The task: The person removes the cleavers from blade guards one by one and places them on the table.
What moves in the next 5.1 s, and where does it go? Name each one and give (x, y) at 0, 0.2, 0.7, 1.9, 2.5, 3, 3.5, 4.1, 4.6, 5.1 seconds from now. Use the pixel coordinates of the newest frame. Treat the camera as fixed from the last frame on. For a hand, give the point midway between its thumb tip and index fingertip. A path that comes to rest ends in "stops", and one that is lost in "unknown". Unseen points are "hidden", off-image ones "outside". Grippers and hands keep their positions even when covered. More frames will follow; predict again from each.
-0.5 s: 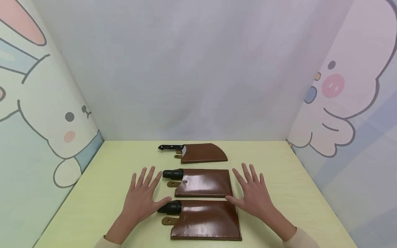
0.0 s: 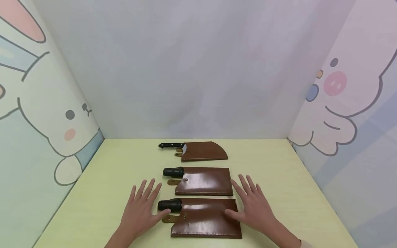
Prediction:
large rectangular brown leather blade guard: (207, 218) (207, 218) (207, 218) (206, 218) (204, 216) (206, 213) (206, 210) (206, 208) (207, 207) (210, 208)
left hand: (164, 200) (166, 204) (172, 208) (174, 212) (172, 210) (173, 208) (173, 205) (171, 202) (167, 201) (166, 203)
right hand: (229, 198) (227, 206) (224, 222) (221, 223) (222, 219) (226, 215) (227, 213) (227, 212) (229, 211) (231, 212)

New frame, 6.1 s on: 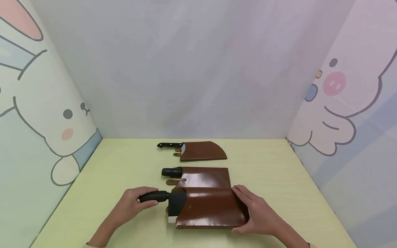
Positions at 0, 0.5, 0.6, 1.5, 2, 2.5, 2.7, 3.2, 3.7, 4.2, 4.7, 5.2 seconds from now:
large black cleaver with thick handle: (174, 200) (170, 202) (169, 202) (164, 201) (160, 200) (152, 203) (150, 207) (149, 214) (150, 218) stops
large rectangular brown leather blade guard: (212, 208) (216, 205) (217, 205) (222, 205) (229, 203) (236, 204) (241, 205) (246, 210) (247, 217) (247, 220) stops
left hand: (157, 201) (149, 199) (148, 198) (139, 197) (130, 197) (120, 200) (119, 203) (119, 209) (121, 212) (122, 213) (124, 211) (134, 196)
right hand: (233, 212) (237, 210) (238, 210) (242, 209) (249, 208) (260, 210) (263, 211) (268, 215) (269, 221) (268, 224) (267, 225) (263, 203)

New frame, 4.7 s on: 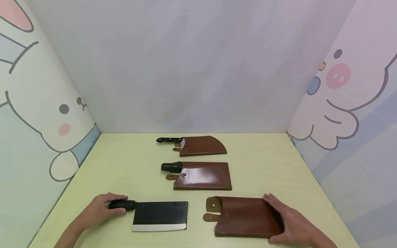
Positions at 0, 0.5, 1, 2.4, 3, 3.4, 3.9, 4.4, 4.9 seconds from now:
medium dark steel cleaver with black handle: (172, 167) (172, 167) (172, 167) (175, 166) (174, 167) (175, 167) (174, 164) (173, 159) (172, 158)
left hand: (124, 207) (133, 192) (156, 172) (175, 169) (175, 170) (175, 171) (174, 167) (174, 162) (173, 160)
right hand: (267, 220) (263, 199) (241, 181) (218, 179) (217, 180) (218, 180) (219, 175) (220, 172) (221, 170)

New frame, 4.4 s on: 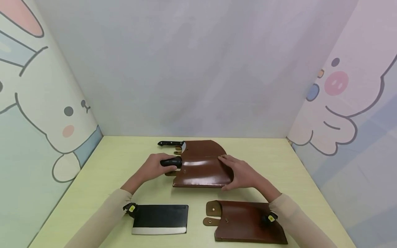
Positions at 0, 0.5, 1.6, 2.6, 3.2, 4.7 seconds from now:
medium dark steel cleaver with black handle: (174, 162) (173, 160) (173, 165) (174, 170) (170, 171) (166, 171)
medium rectangular brown leather blade guard: (203, 172) (203, 170) (206, 174) (210, 174) (215, 174) (226, 174)
left hand: (175, 165) (174, 163) (167, 166) (161, 166) (153, 166) (141, 165)
right hand: (220, 175) (221, 173) (224, 178) (228, 177) (232, 177) (244, 179)

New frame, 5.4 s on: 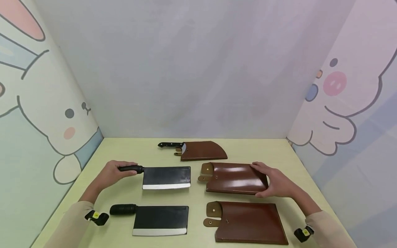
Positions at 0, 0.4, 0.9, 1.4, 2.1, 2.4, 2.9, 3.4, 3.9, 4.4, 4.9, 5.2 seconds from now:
left hand: (134, 171) (136, 175) (136, 175) (137, 177) (139, 178) (144, 170) (153, 148) (160, 145) (164, 145) (164, 145) (164, 142) (165, 142)
right hand: (254, 182) (255, 183) (255, 184) (254, 186) (253, 180) (248, 169) (233, 156) (221, 152) (216, 153) (215, 153) (217, 151) (220, 151)

